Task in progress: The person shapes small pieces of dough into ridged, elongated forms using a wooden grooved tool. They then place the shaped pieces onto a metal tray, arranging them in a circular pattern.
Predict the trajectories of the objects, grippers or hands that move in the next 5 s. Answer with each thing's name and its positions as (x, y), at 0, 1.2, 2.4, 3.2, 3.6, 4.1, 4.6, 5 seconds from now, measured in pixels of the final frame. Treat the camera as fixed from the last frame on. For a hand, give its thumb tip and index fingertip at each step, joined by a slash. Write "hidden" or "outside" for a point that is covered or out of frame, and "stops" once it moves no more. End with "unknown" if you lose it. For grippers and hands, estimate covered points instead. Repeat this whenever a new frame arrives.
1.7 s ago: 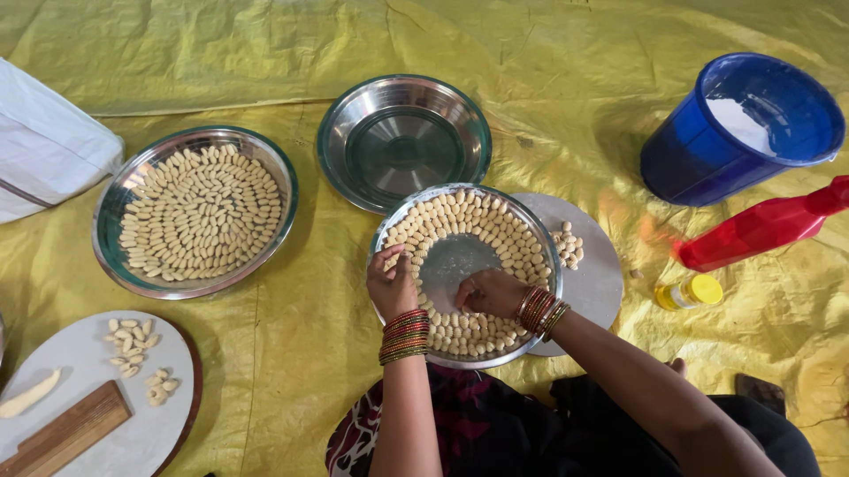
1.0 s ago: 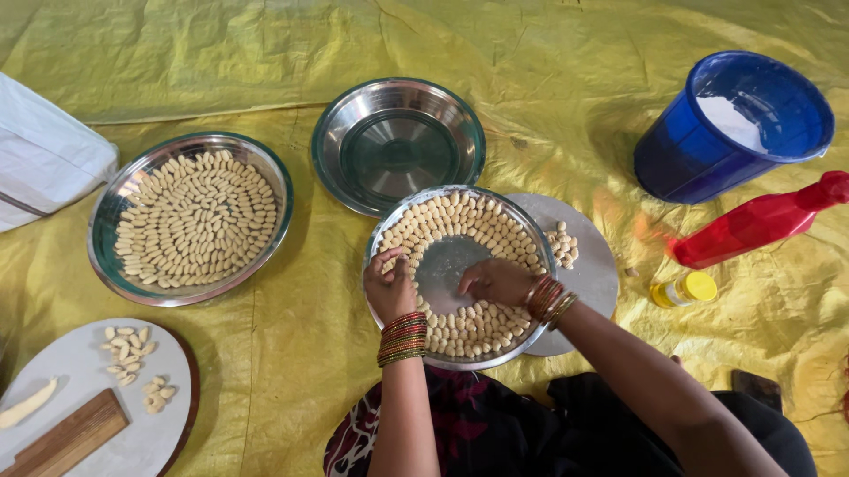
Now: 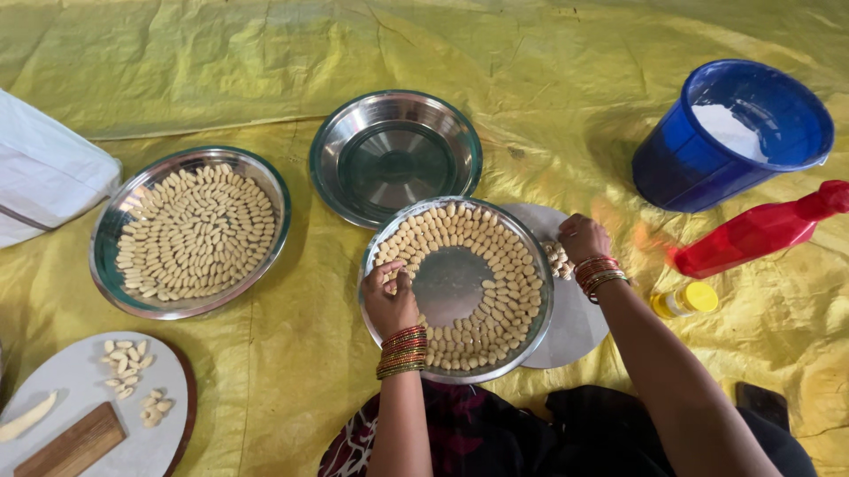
left hand: (404, 271)/(400, 264) (406, 271)/(402, 264) (408, 274)/(402, 265) (407, 272)/(402, 264) (408, 272)/(403, 265) (408, 272)/(404, 265) (438, 301)/(440, 296) (441, 313)/(446, 315)
right hand: (561, 234)/(562, 228) (454, 317)/(450, 319) (566, 251)/(570, 248) (449, 312)/(449, 308) (443, 318)/(442, 316) (446, 309)/(445, 306) (581, 238)/(579, 233) (579, 249)/(578, 242)

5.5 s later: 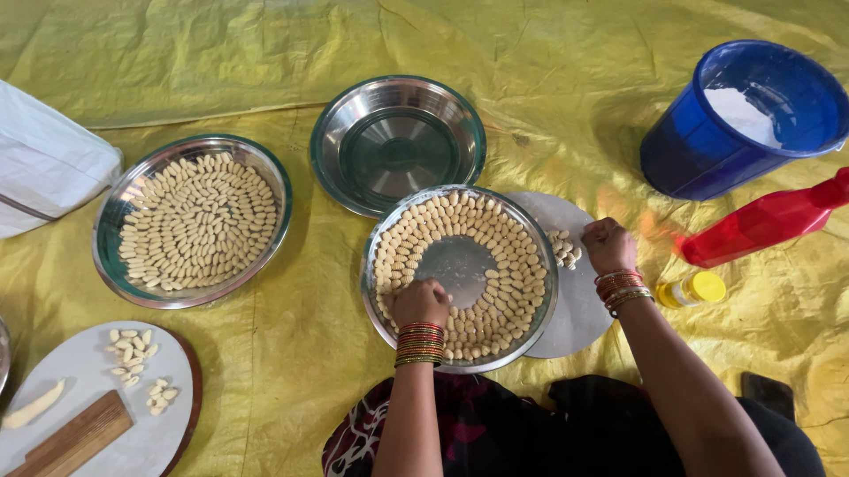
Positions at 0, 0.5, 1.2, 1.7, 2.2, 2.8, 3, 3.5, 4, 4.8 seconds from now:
ridged dough piece: (585, 236) (447, 292) (433, 310) (441, 312) (441, 312) (441, 312) hidden hidden hidden hidden
ridged dough piece: hidden hidden hidden hidden (572, 253) (483, 267) (437, 295) (431, 302) stops
left hand: (443, 299)/(441, 300) (396, 254)/(392, 251) (403, 259)/(401, 255) (404, 261)/(404, 255) (406, 264)/(405, 258) (392, 264)/(391, 259) (392, 264)/(390, 259) (396, 263)/(393, 258) (401, 265)/(399, 260) (416, 275)/(416, 274)
right hand: (583, 234)/(587, 230) (449, 294)/(449, 290) (435, 304)/(432, 304) (508, 248)/(504, 243) (576, 256)/(579, 249) (491, 266)/(489, 258) (444, 292)/(442, 287) (431, 299)/(431, 295) (482, 260)/(477, 256) (564, 237)/(565, 233)

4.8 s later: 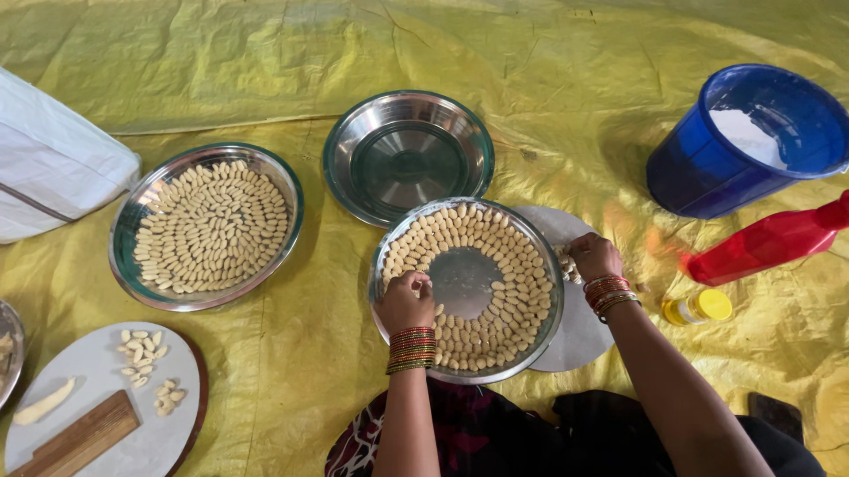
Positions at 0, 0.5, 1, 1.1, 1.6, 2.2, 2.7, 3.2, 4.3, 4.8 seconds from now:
ridged dough piece: (564, 252) (514, 249) (432, 302) (430, 303) (430, 304) (431, 305) (440, 288) (429, 298) stops
left hand: (425, 284)/(425, 283) (378, 267)/(376, 258) (381, 266)/(380, 257) (381, 268)/(381, 257) stops
right hand: (571, 249)/(573, 245) (525, 247)/(522, 243) (439, 298)/(438, 294) (437, 300)/(436, 295) (434, 301)/(434, 296) (442, 309)/(447, 306) (449, 287)/(448, 281) (433, 298)/(435, 295) (449, 285)/(447, 283) (571, 243)/(571, 240)

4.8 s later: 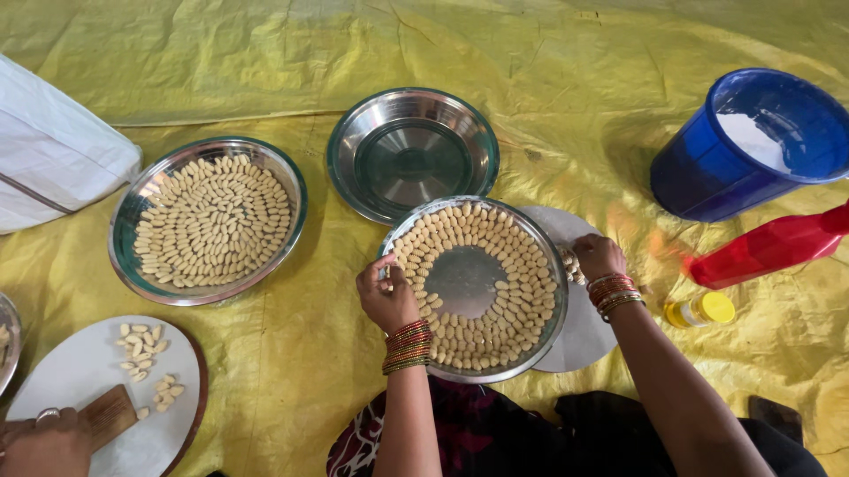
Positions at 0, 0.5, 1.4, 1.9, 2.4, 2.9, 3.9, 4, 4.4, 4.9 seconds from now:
ridged dough piece: hidden (568, 260) (439, 300) (441, 302) (432, 297) (432, 297) hidden hidden hidden hidden
ridged dough piece: hidden hidden hidden hidden hidden (563, 259) (492, 255) (466, 269) (433, 282) (429, 288)
right hand: (577, 243)/(576, 241) (568, 244)/(571, 243) (444, 304)/(446, 301) (446, 307)/(449, 301) (509, 263)/(506, 258) (565, 252)/(564, 247) (511, 245)/(498, 245) (484, 262)/(475, 260) (440, 284)/(437, 281) (440, 290)/(432, 286)

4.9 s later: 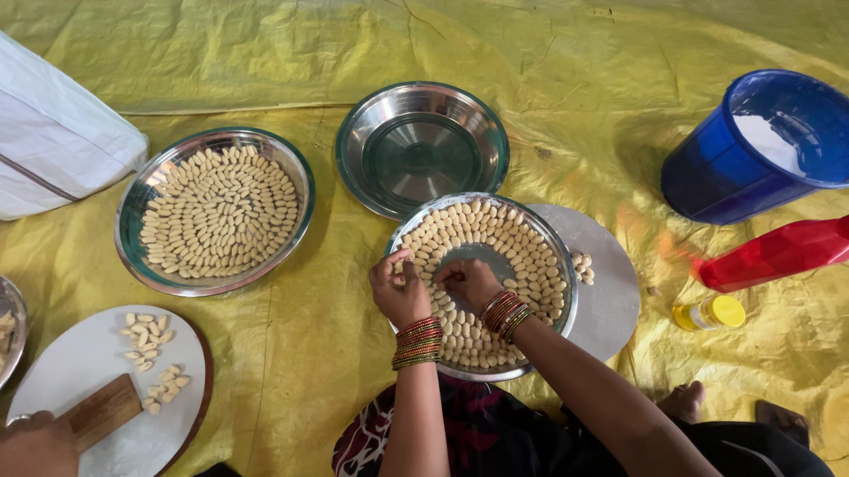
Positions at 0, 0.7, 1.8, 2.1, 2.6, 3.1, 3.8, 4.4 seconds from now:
ridged dough piece: hidden hidden (578, 268) (575, 242) (456, 268) (437, 276) stops
right hand: (447, 286)/(439, 282) (480, 259)/(470, 252) (578, 261)/(575, 252) (580, 246)/(575, 232) (458, 268)/(456, 262) (445, 274)/(438, 269) (492, 253)/(483, 247) (590, 260)/(591, 257)

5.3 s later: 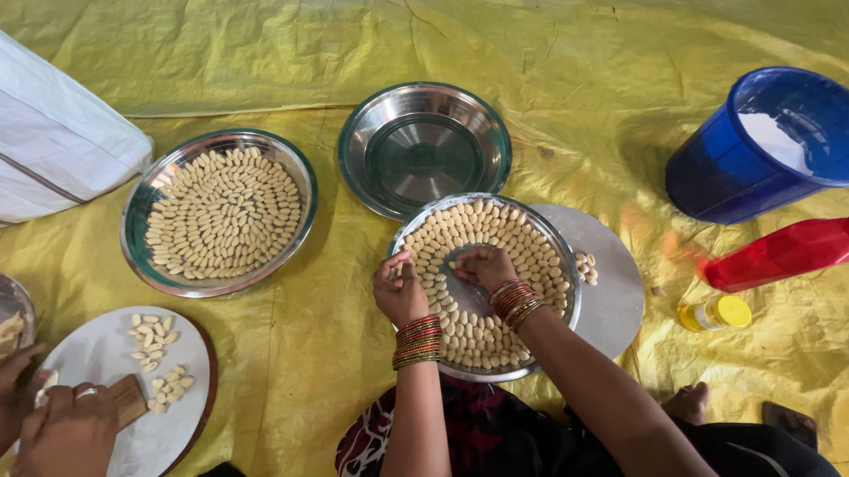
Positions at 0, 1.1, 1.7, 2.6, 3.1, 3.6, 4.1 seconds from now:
ridged dough piece: hidden hidden (582, 269) (468, 255) (443, 263) stops
right hand: (460, 262)/(458, 260) (471, 260)/(467, 258) (589, 260)/(586, 254) (473, 260)/(469, 256) (453, 264)/(450, 257) (463, 259)/(457, 251) (583, 243)/(581, 240)

